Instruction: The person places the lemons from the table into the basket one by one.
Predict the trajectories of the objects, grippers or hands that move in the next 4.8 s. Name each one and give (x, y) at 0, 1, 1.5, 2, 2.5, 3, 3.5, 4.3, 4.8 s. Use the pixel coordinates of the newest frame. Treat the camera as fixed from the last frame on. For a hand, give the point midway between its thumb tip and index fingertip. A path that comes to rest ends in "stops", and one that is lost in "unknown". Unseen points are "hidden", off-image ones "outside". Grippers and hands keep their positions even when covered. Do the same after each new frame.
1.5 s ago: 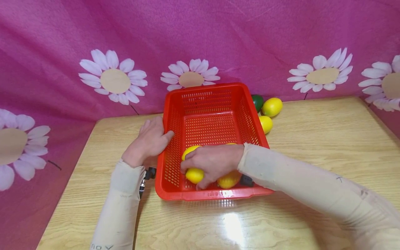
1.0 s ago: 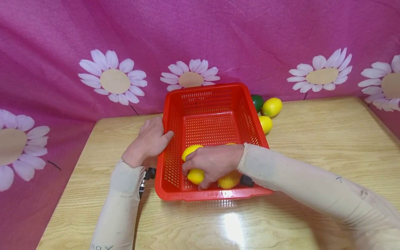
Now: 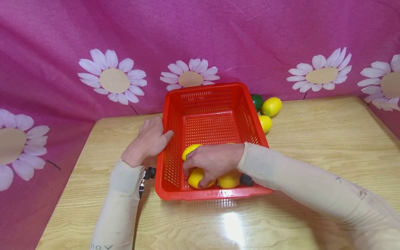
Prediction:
right hand: (194, 182) (190, 170) (189, 168) (187, 165) (192, 153) (199, 147) (212, 138) (243, 125) (257, 123)

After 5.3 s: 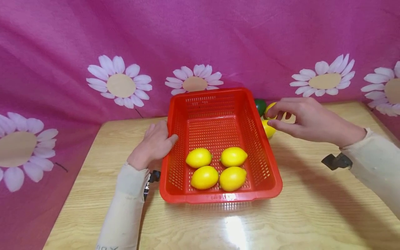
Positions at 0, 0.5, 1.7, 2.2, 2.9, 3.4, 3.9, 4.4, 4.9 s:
right hand: (268, 124) (272, 126) (272, 130) (270, 132) (265, 129) (260, 129) (256, 128) (255, 131) (251, 135)

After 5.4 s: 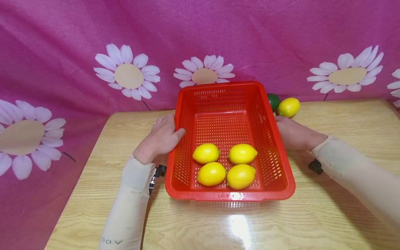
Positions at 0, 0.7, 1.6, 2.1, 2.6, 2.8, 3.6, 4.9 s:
yellow lemon: hidden hidden hidden hidden hidden hidden (290, 118) (281, 107)

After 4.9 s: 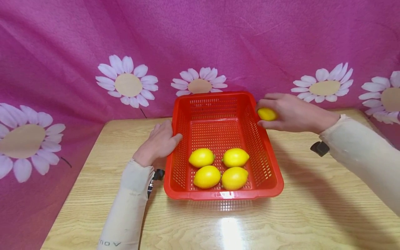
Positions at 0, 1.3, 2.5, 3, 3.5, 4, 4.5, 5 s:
yellow lemon: (269, 113) (233, 111) (217, 117) (220, 124) (221, 128) (223, 132) (226, 136) (229, 138)
right hand: (258, 120) (225, 118) (210, 126) (214, 132) (214, 135) (215, 138) (217, 140) (219, 142)

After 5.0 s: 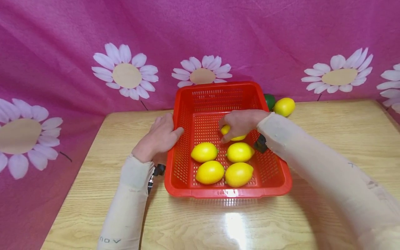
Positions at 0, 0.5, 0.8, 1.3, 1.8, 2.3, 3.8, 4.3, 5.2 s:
right hand: (223, 137) (225, 140) (225, 140) (225, 139) (224, 138) (224, 138) (217, 129) (216, 121) (235, 108)

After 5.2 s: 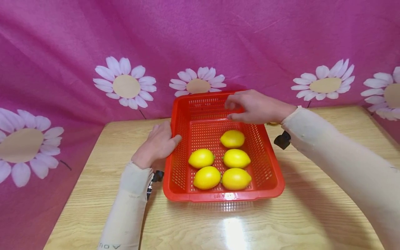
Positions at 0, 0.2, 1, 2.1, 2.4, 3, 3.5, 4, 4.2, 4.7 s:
yellow lemon: (273, 121) (273, 121) (273, 121) (273, 121) (273, 121) (273, 121) (277, 113) (276, 113) (276, 114) (276, 117)
right hand: (229, 115) (235, 114) (258, 111) (268, 113) (268, 114) (268, 117) (268, 119) (268, 120) (268, 121) (268, 123)

